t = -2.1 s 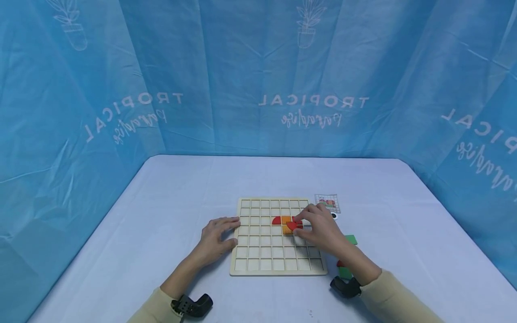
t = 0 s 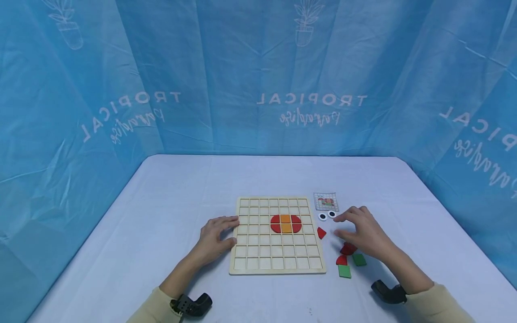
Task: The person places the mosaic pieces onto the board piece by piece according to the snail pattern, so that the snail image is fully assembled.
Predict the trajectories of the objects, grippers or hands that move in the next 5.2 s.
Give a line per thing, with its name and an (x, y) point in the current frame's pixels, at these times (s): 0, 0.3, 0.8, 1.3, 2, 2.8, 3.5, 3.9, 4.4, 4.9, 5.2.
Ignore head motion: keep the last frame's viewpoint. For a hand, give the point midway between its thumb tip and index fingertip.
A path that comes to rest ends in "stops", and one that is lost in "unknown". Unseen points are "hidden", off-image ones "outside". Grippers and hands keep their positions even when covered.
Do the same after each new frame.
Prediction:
green square tile: (349, 238) (349, 238) (349, 238) (350, 238) (312, 233) (287, 238) stops
right hand: (328, 227) (342, 233) (344, 237) (344, 238) (308, 234) (284, 237) (286, 236) (317, 230) (340, 243) stops

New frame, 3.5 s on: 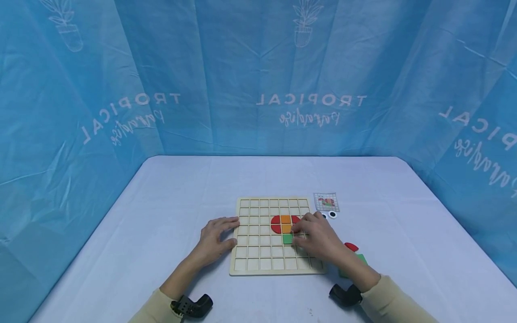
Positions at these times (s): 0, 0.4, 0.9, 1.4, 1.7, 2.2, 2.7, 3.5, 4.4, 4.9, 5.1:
red quarter-circle tile: (351, 247) (351, 247) (351, 247) (351, 247) (351, 247) (329, 240) (302, 238) stops
right hand: (287, 236) (317, 230) (340, 243) (340, 246) (341, 247) (320, 242) (294, 239) (292, 239) (318, 234) (346, 252) (350, 259)

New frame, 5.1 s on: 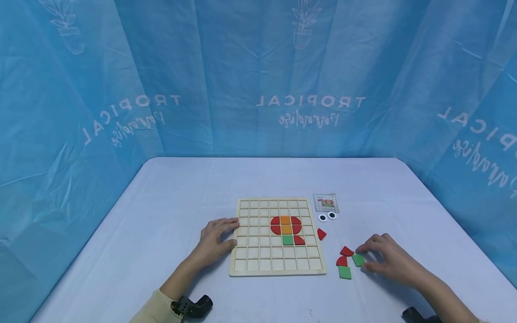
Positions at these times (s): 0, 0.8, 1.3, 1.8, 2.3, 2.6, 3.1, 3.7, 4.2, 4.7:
green square tile: (359, 260) (358, 260) (328, 247) (287, 241) (277, 239) stops
right hand: (350, 260) (350, 261) (321, 248) (283, 241) (271, 239) (271, 239) (275, 237) (328, 243) (337, 251) (342, 253)

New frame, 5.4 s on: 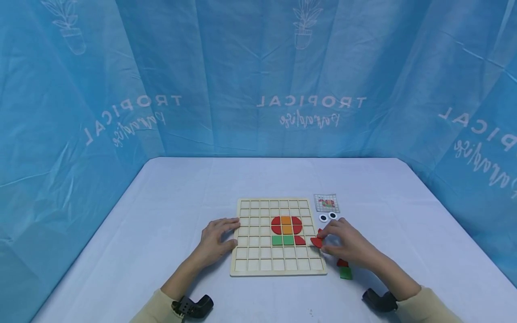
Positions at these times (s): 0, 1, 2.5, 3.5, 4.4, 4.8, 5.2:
red quarter-circle tile: (317, 242) (266, 240) stops
green square tile: (346, 273) (346, 273) (346, 273) (345, 272) (280, 234) (268, 231) (265, 229)
right hand: (312, 244) (262, 240) (333, 261) (337, 272) (276, 235) (263, 230) (260, 229)

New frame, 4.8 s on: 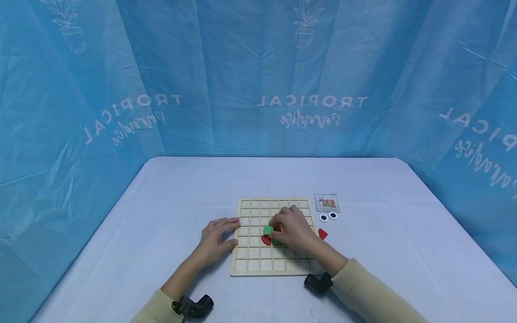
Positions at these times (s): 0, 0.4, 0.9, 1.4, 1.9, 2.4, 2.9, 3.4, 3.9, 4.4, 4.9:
red quarter-circle tile: (341, 261) (341, 261) (341, 261) (341, 261) (341, 261) (341, 261) (333, 259) (324, 250) (283, 226) (267, 218) (265, 219)
right hand: (264, 230) (261, 229) (260, 229) (275, 224) (315, 238) (334, 255) (323, 258) (314, 250) (277, 225) (259, 218) (259, 218)

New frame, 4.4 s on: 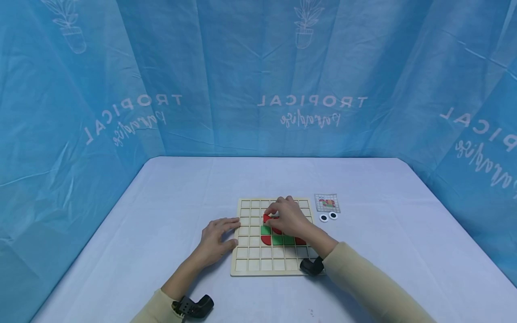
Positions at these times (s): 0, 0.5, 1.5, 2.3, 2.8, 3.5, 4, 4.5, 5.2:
red quarter-circle tile: (323, 234) (323, 234) (323, 234) (323, 235) (325, 240) (310, 231) (268, 216) (254, 218) (255, 220)
right hand: (259, 218) (259, 218) (292, 215) (315, 233) (320, 239) (305, 229) (265, 215) (251, 218) (252, 220)

